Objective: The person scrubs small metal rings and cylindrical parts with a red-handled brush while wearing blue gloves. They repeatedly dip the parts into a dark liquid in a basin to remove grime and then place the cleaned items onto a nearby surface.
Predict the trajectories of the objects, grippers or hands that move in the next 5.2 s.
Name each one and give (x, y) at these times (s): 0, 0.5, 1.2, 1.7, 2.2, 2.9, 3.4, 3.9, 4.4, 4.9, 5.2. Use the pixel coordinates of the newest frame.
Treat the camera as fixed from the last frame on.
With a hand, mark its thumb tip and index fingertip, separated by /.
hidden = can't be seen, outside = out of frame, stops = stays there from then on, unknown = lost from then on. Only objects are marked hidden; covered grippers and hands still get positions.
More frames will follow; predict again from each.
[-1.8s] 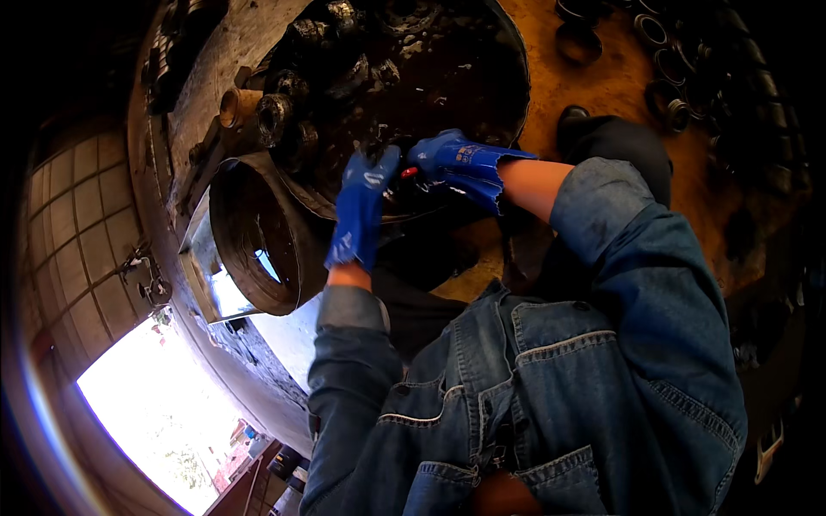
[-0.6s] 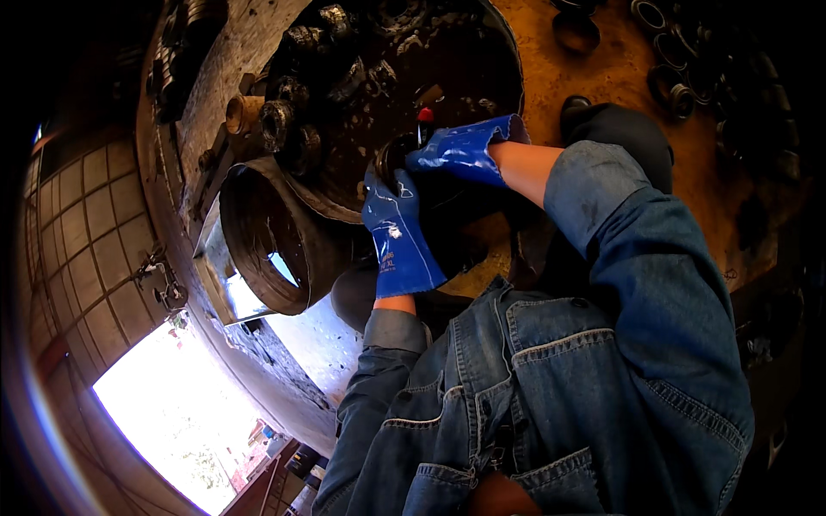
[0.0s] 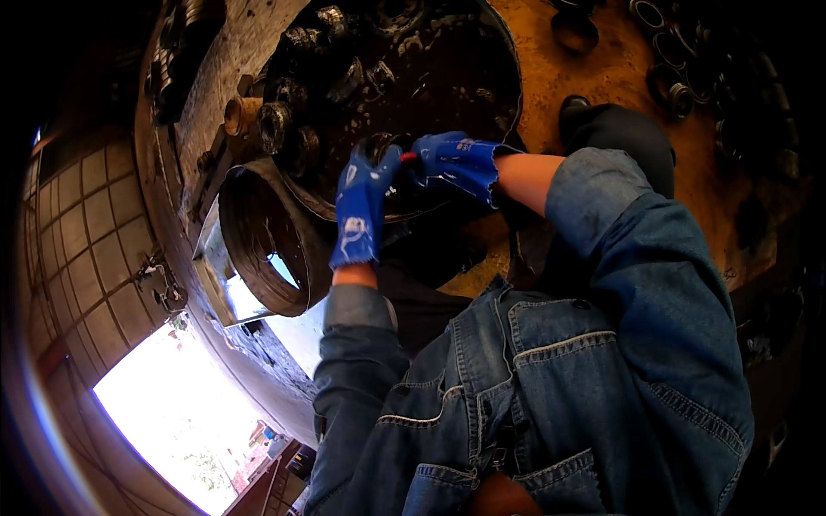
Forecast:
red-handled brush: (412, 157) (415, 131) (428, 120) (414, 139) (422, 153) (390, 127) (400, 131) (404, 131) (395, 139) stops
small grooved metal ring: (385, 152) (396, 154) (400, 157) (396, 158) (390, 156) (380, 168) (402, 165) (406, 163) (396, 166) stops
left hand: (398, 148)/(375, 147) (400, 153)/(390, 158) (408, 160)/(381, 158) (411, 166)/(386, 159) (389, 164)/(381, 166) (406, 188)/(392, 177) (432, 173)/(402, 164) (436, 169)/(405, 158) (424, 169)/(399, 161) (419, 164)/(397, 162) (428, 163)/(403, 160)
right hand: (415, 178)/(420, 169) (422, 168)/(425, 168) (420, 162)/(424, 167) (419, 162)/(423, 158) (412, 160)/(409, 149) (408, 155)/(418, 146) (426, 145)/(426, 130) (432, 140)/(428, 127) (424, 146)/(418, 134) stops

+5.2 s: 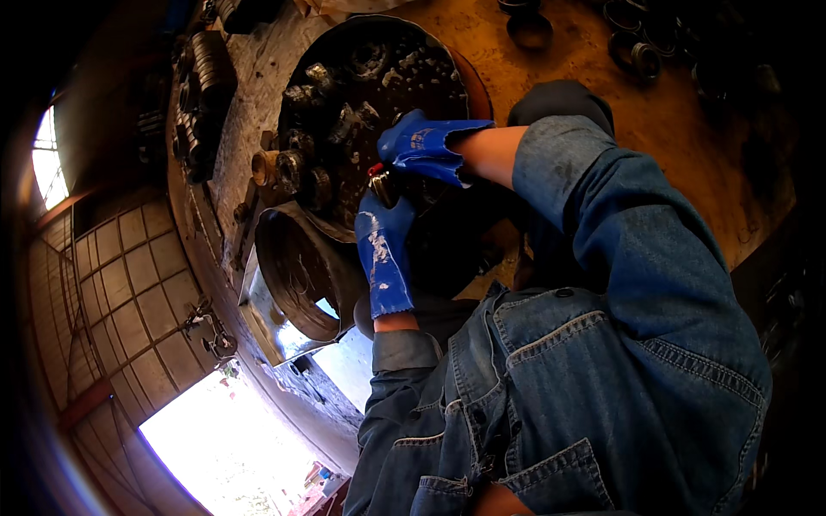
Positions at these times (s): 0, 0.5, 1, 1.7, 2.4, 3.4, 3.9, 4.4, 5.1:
small grooved metal ring: (385, 190) (383, 193) (381, 193) (383, 192) (384, 192) (384, 191) (384, 191) (384, 191) (373, 173)
left hand: (408, 182)/(392, 185) (406, 186)/(387, 188) (403, 188)/(386, 188) (403, 188)/(386, 187) (405, 188)/(388, 187) (404, 186)/(387, 187) (407, 184)/(390, 186) (409, 184)/(390, 185) (391, 176)/(385, 172)
right hand: (404, 172)/(399, 161) (402, 177)/(397, 163) (403, 178)/(395, 165) (402, 176)/(396, 163) (403, 176)/(397, 164) (404, 172)/(396, 162) (402, 170)/(396, 162) (407, 172)/(400, 162) (413, 158)/(408, 148)

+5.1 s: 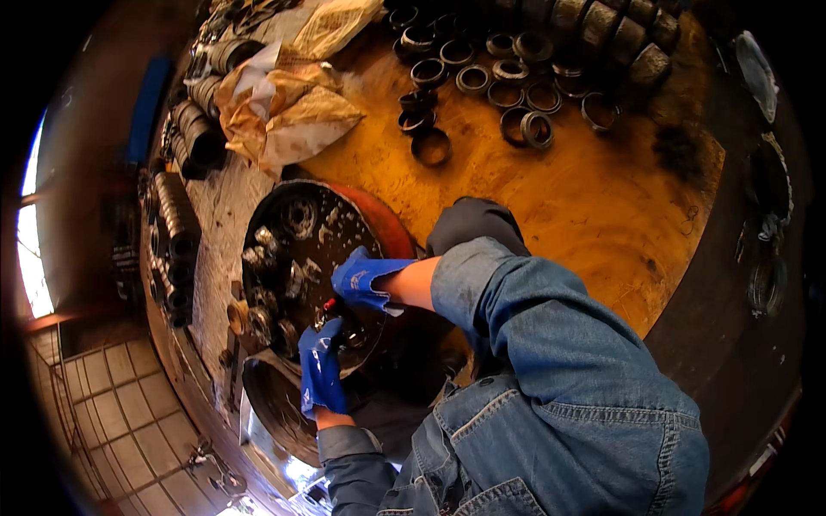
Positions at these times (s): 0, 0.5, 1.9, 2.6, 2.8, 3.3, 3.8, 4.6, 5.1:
red-handled brush: (333, 303) (341, 286) (369, 285) (365, 292) (365, 295) (368, 292) (366, 293) stops
left hand: (339, 323)/(335, 319) (239, 158)/(226, 148) (356, 338)/(349, 333) (339, 333)/(331, 325) (326, 331)/(318, 327) (331, 327)/(331, 328) (341, 342)/(340, 336) (335, 355)/(328, 351) (308, 285)/(303, 282)
right hand: (358, 298)/(353, 290) (363, 293)/(360, 288) (368, 293)/(374, 285) stops

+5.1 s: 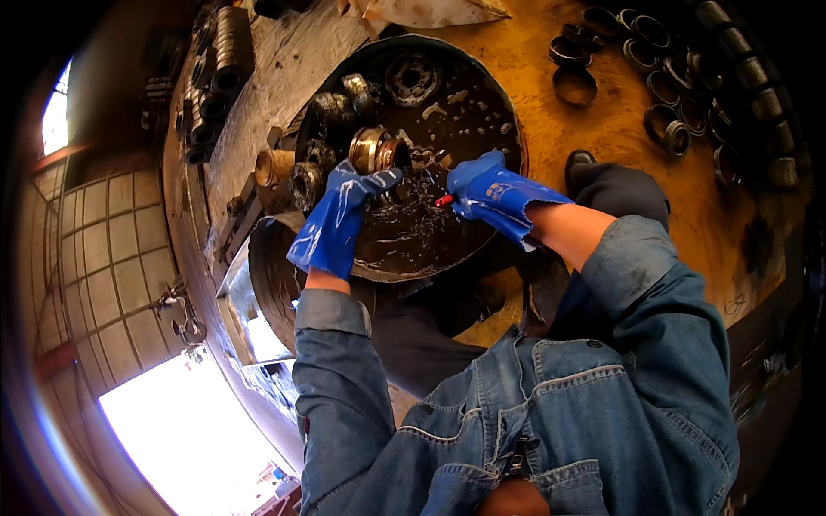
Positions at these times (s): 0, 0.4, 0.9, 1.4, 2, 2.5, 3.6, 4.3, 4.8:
red-handled brush: (448, 200) (447, 211) (459, 206) (465, 199) (469, 207) (465, 212) (459, 205) stops
large shiny metal ring: (378, 152) (450, 114) (460, 129) stops
greasy metal bearing: (306, 186) (306, 186) (306, 186) (306, 186) (304, 180) (284, 187) hidden hidden hidden
left hand: (395, 163)/(384, 156) (450, 153)/(437, 126) (460, 150)/(463, 135) (396, 164)/(386, 151) (328, 183)/(305, 182) (295, 191)/(280, 190) (371, 258)/(363, 255) (386, 234)/(386, 236) (346, 222)/(323, 207)
right hand: (465, 205)/(463, 196) (475, 211)/(469, 204) (481, 208)/(481, 201) (476, 203)/(480, 198) (471, 210)/(482, 204) (480, 211)/(481, 208) (471, 209)/(471, 204) stops

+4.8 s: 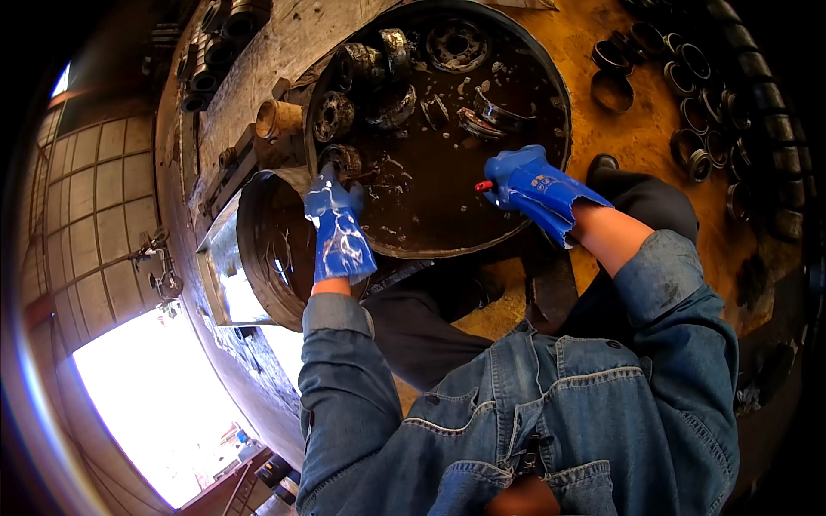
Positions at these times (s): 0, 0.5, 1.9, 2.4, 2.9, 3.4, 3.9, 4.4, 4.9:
red-handled brush: (488, 186) (491, 194) (482, 187) (483, 190) (490, 196) (492, 196) (481, 190) (470, 207) (488, 153)
large shiny metal ring: (501, 108) (501, 108) (501, 108) (501, 108) (501, 108) (501, 108) (501, 108) (498, 99) (428, 146)
left hand: (359, 185)/(334, 165) (363, 172)/(331, 156) (408, 217)/(403, 206) (390, 203)/(389, 186) (395, 215)/(394, 206) (397, 219)/(398, 207) (478, 123)/(468, 92) (495, 100)/(482, 99) (399, 142)/(394, 129)
right hand: (492, 191)/(504, 188) (497, 199)/(500, 195) (493, 195)/(501, 189) (495, 197)/(494, 188) (495, 202)/(502, 193) (499, 203)/(504, 197) (498, 197)/(499, 190) (495, 211)/(492, 203) (499, 171)/(504, 168)

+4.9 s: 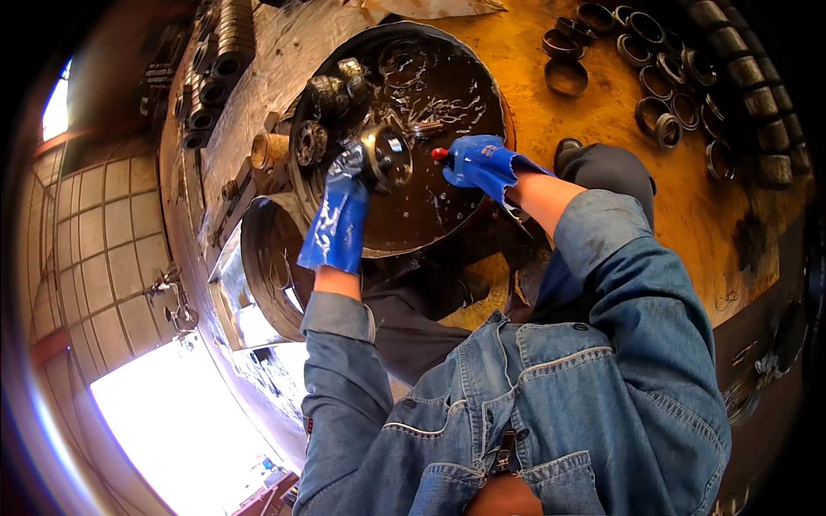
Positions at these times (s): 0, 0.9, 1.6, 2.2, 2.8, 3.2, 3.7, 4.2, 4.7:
red-handled brush: (443, 155) (410, 150) (406, 183) (408, 172) (441, 134) (429, 128) (426, 136) (418, 134) (431, 139)
large shiny metal ring: (386, 156) (410, 201) (396, 217) (397, 216) (431, 191) (408, 197) (408, 199) (400, 199) (421, 196)
left hand: (362, 156)/(359, 146) (394, 193)/(384, 182) (395, 198)/(384, 189) (398, 192)/(386, 186) (423, 190)/(409, 180) (404, 219)/(385, 206) (406, 218)/(388, 208) (407, 221)/(393, 210) (408, 198)/(401, 190)
right hand: (454, 169)/(461, 166) (395, 173)/(409, 163) (389, 211)/(388, 200) (389, 195)/(401, 182) (424, 157)/(436, 158) (407, 150)/(423, 148) (406, 152)/(426, 155) (396, 155)/(415, 162) (416, 154)/(432, 159)

